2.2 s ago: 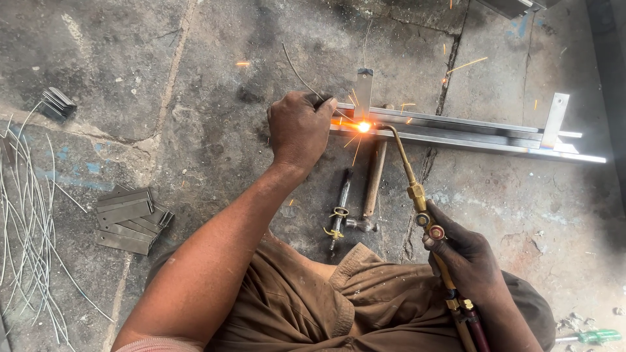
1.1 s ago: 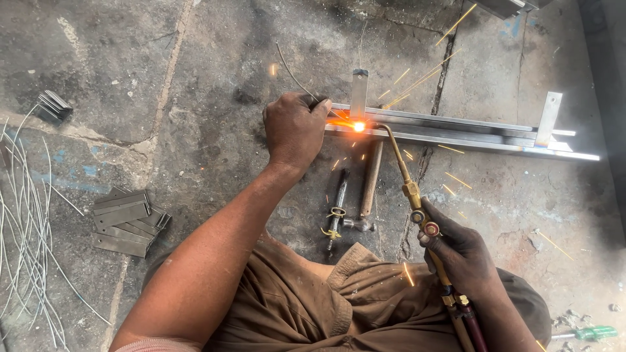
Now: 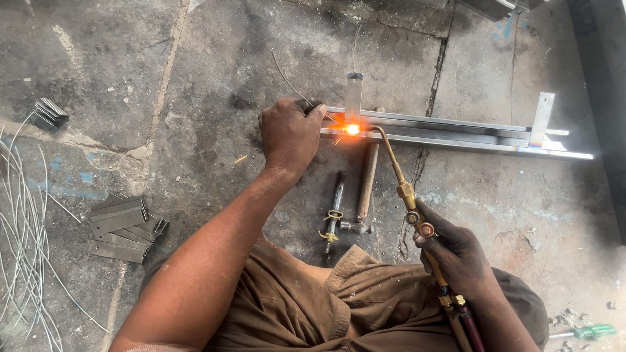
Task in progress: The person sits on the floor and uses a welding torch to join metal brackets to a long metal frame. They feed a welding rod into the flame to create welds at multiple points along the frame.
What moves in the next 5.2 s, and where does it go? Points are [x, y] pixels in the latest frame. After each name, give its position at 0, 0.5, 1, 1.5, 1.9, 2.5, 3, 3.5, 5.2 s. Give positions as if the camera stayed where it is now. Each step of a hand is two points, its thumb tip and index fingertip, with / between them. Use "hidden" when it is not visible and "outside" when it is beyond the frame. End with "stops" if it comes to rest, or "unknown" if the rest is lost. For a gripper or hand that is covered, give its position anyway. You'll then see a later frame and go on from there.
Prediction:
brass welding torch: [408, 196] [406, 196] [406, 197] [405, 195] [404, 194] [404, 194] [403, 194] [402, 194] [411, 158]
left hand: [321, 107]/[321, 110] [322, 108]/[322, 112] [322, 108]/[321, 112] [320, 107]/[319, 109] [318, 107]/[319, 107] [318, 108]/[318, 110] [320, 108]/[319, 109] [320, 108]/[319, 111] [406, 189]/[417, 180]
right hand: [417, 239]/[418, 205] [417, 238]/[418, 205] [417, 240]/[417, 204] [416, 239]/[415, 202] [412, 238]/[414, 201] [412, 238]/[414, 201] [413, 238]/[412, 200] [412, 238]/[412, 201] [374, 172]/[379, 144]

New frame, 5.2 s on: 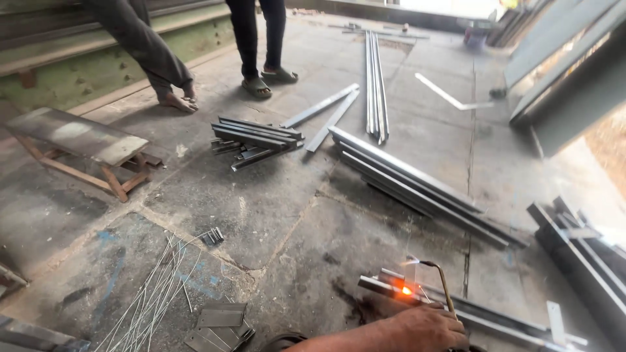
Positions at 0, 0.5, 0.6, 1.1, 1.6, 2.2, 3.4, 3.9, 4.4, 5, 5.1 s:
brass welding torch: [455, 323] [422, 333] [404, 337] outside outside outside outside stops
thin welding rod: hidden hidden hidden [317, 238] [330, 234] [283, 224] [320, 242] [329, 251] [309, 243] [328, 247] [324, 245]
long metal frame with brackets: [474, 316] [474, 316] [474, 316] [474, 316] [474, 316] [474, 316] [478, 325] [477, 330] [469, 323] [368, 292] [359, 286]
left hand: outside/[461, 348] [421, 342]/[432, 330] [418, 336]/[418, 319] [311, 222]/[311, 208] [341, 234]/[343, 223] [295, 218]/[294, 208] [327, 241]/[330, 231] [327, 245]/[330, 240] [318, 246]/[312, 237] [332, 245]/[337, 238] [330, 244]/[337, 238]

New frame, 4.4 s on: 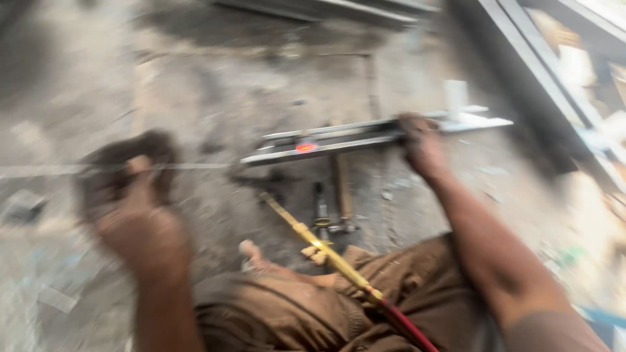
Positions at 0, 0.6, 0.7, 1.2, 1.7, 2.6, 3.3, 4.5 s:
brass welding torch: [311, 239] [311, 239] [311, 239] [299, 239] [199, 236] [376, 156] [375, 164] [382, 163]
thin welding rod: [112, 169] [154, 156] [147, 154] [205, 158] [269, 162] hidden hidden [384, 217]
long metal frame with brackets: [377, 135] [262, 161] [249, 160] stops
left hand: [134, 165]/[112, 155] [161, 148]/[160, 134] [158, 147]/[160, 132] [232, 138]/[224, 136] [263, 149]/[255, 137] [377, 197]/[393, 179] [379, 190]/[395, 182] [372, 201]/[378, 169]
right hand: [405, 138]/[396, 110] [283, 180]/[267, 152] [285, 201]/[275, 177] [319, 252]/[313, 232] [251, 223]/[242, 211] [379, 162]/[379, 152] [353, 168]/[353, 156] [384, 199]/[386, 189]

